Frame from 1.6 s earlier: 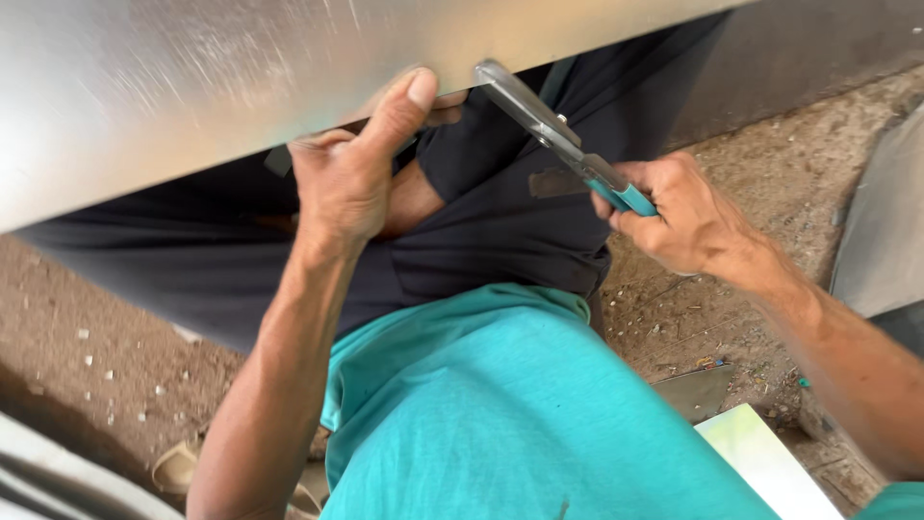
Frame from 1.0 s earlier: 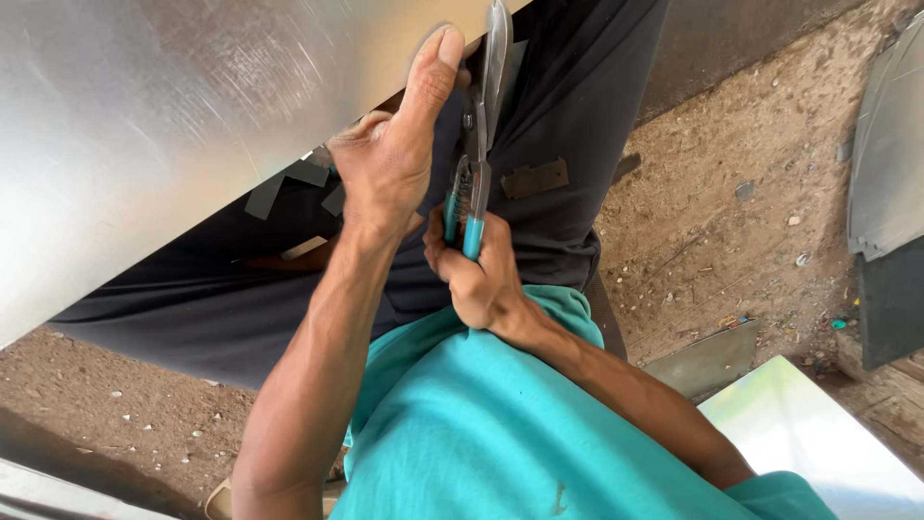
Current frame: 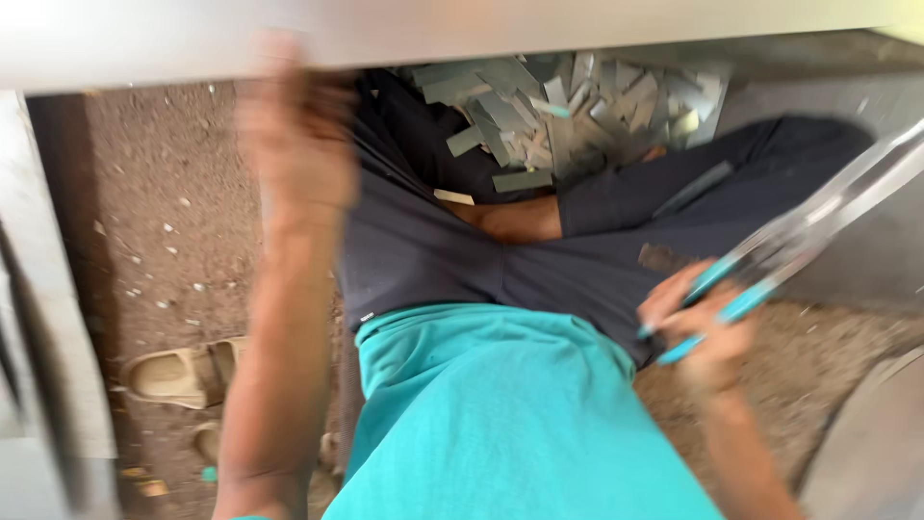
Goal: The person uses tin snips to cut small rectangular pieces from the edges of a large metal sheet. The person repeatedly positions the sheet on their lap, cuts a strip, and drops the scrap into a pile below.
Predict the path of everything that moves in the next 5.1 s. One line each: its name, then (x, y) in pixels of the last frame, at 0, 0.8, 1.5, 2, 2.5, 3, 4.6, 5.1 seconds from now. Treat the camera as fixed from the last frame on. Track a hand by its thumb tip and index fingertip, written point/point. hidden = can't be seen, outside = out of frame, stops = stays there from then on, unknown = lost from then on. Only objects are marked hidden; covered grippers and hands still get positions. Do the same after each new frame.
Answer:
tin snips with teal handles: (780, 248) (534, 168) (587, 208) (613, 187) (593, 318) stops
large silver metal sheet: (404, 29) (379, 107) (382, 128) (355, 111) (296, 110) (332, 145) (468, 32) (464, 46)
small brown metal marking gauge: (661, 259) (661, 259) (661, 259) (661, 259) (661, 259) hidden hidden (751, 89)
left hand: (285, 48)/(312, 56) (416, 125)/(424, 108) (552, 132)/(552, 116) (523, 112)/(522, 94) (455, 204)/(424, 169) (154, 274)/(133, 252) (569, 172)/(564, 206) (571, 174)/(568, 206)
right hand: (682, 315)/(676, 299) (606, 240)/(584, 222) (555, 307)/(543, 280) (637, 260)/(647, 258) (642, 348)/(657, 336) (580, 130)/(586, 148) (713, 172)/(710, 154) (764, 87)/(772, 65)

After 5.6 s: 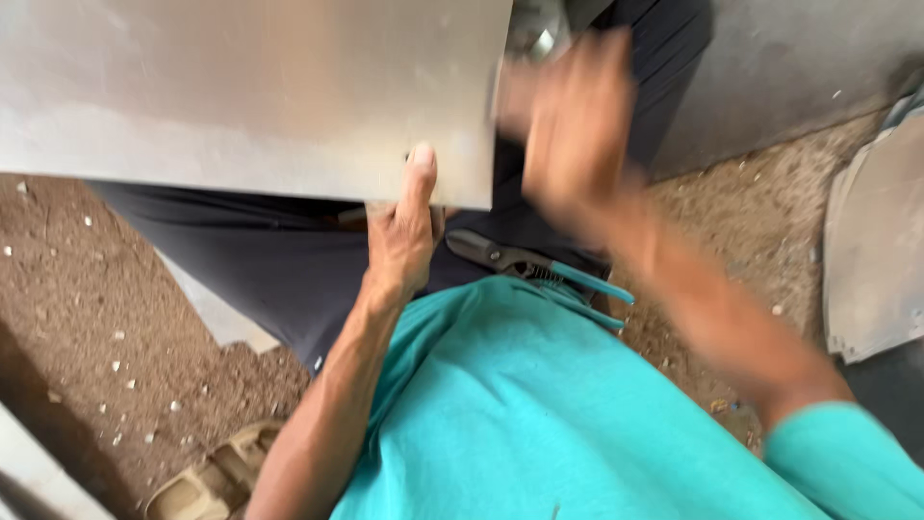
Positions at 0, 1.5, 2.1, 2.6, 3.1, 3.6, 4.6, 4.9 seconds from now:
tin snips with teal handles: (531, 270) (567, 207) (588, 244) (491, 198) (464, 199) (453, 189) (590, 180) (505, 171)
large silver metal sheet: (267, 90) (422, 85) (437, 74) (303, 64) (315, 106) (311, 97) (319, 88) (266, 88)
left hand: (422, 157)/(439, 188) (548, 125)/(547, 119) (484, 135)/(483, 133) (325, 209)/(328, 198) (339, 218)/(350, 214) (358, 215)/(367, 225) (360, 205)/(329, 180) (277, 192)/(303, 210)

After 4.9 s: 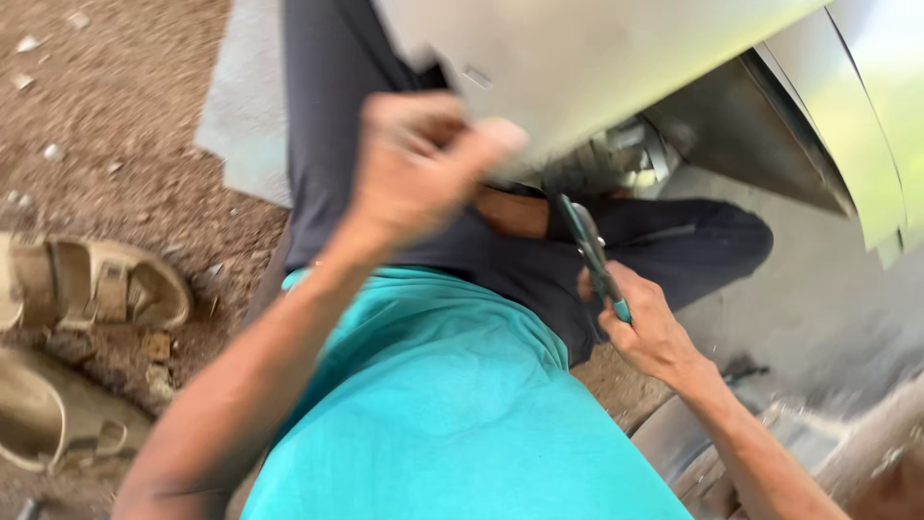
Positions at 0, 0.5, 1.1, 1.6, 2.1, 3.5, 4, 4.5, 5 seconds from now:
tin snips with teal handles: (593, 257) (516, 146) (560, 213) (619, 299) (601, 291) (606, 202) (612, 159) (619, 153) (555, 194)
large silver metal sheet: (577, 58) (502, 13) (469, 43) (624, 130) (612, 135) (491, 50) (507, 55) (504, 70) (485, 85)
left hand: (510, 133)/(493, 158) (374, 103)/(386, 67) (431, 90)/(426, 82) (666, 239)/(658, 233) (645, 238)/(637, 232) (506, 138)/(497, 115) (525, 108)/(525, 96) (522, 112)/(527, 100) (527, 121)/(528, 111)
right hand: (611, 313)/(591, 291) (583, 221)/(552, 195) (579, 294)/(544, 267) (544, 363)/(540, 307) (534, 337)/(524, 316) (627, 274)/(597, 237) (649, 234)/(616, 206) (660, 216)/(642, 208) (539, 291)/(528, 270)

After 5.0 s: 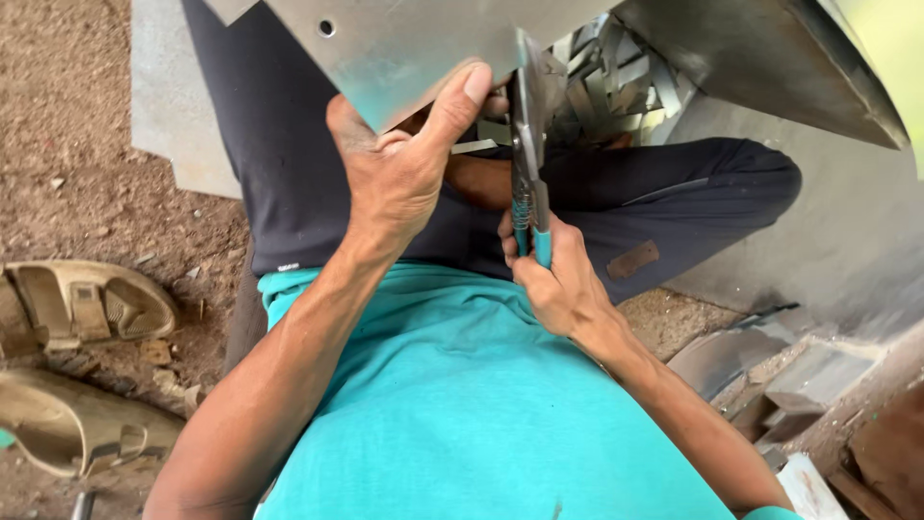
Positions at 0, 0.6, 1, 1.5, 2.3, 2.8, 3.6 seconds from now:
tin snips with teal handles: (530, 159) (577, 129) (564, 131) (528, 149) (466, 163) (520, 283) (520, 283)
large silver metal sheet: (426, 40) (443, 31) (435, 37) (430, 39) (435, 16) outside outside
left hand: (476, 83)/(479, 69) (456, 86)/(464, 76) (454, 84)/(453, 78) (439, 92)/(436, 103) (363, 74)/(359, 67) (472, 28)/(466, 29) (644, 121)/(625, 103)
right hand: (526, 265)/(514, 241) (632, 202)/(608, 180) (596, 219)/(573, 198) (548, 232)/(538, 223) (501, 243)/(489, 234) (547, 334)/(561, 302) (870, 78)/(846, 89)

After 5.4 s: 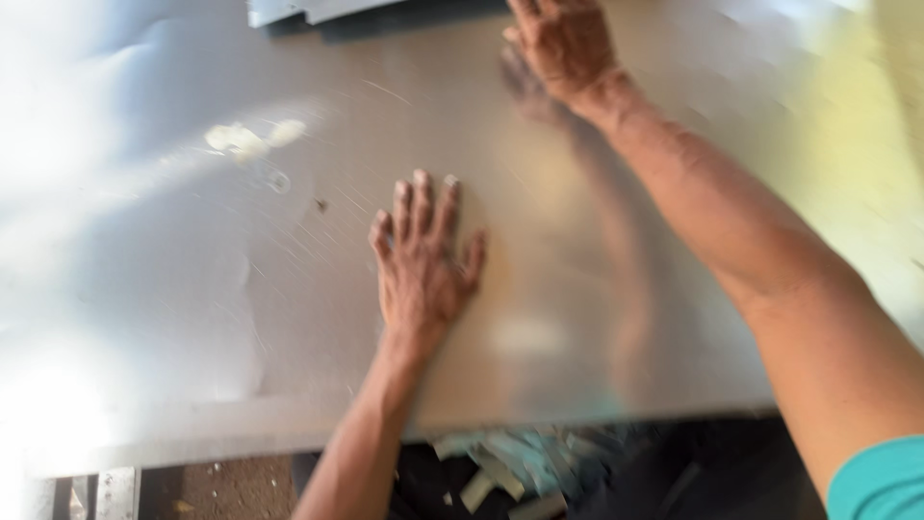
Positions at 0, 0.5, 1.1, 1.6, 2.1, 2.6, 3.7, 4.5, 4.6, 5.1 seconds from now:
large silver metal sheet: (448, 231) (448, 231) (448, 231) (570, 296) (543, 379) (574, 427) (585, 430) (571, 445) (577, 469) (588, 491)
left hand: (481, 232)/(449, 176) (482, 245)/(450, 195) (481, 236)/(450, 184) (462, 299)/(435, 245) (684, 406)/(803, 384) (634, 495)/(718, 481) outside/(728, 487) outside/(740, 494) outside outside

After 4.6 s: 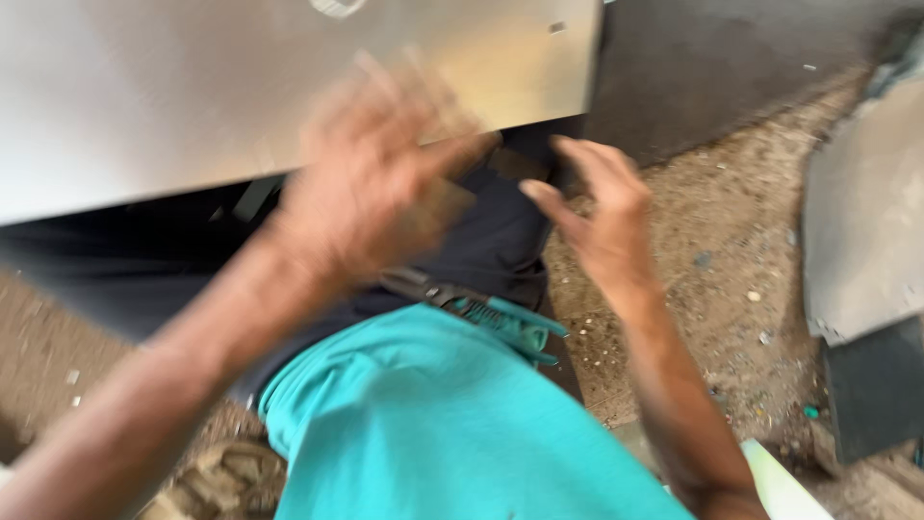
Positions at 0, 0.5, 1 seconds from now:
tin snips with teal handles: (469, 306) (469, 306) (463, 244)
large silver metal sheet: (245, 87) (320, 134) (235, 217)
left hand: (471, 201)/(498, 117) (316, 200)/(322, 184) (311, 300)/(304, 260)
right hand: (544, 203)/(570, 167) (555, 322)/(553, 288) (542, 298)/(496, 272)

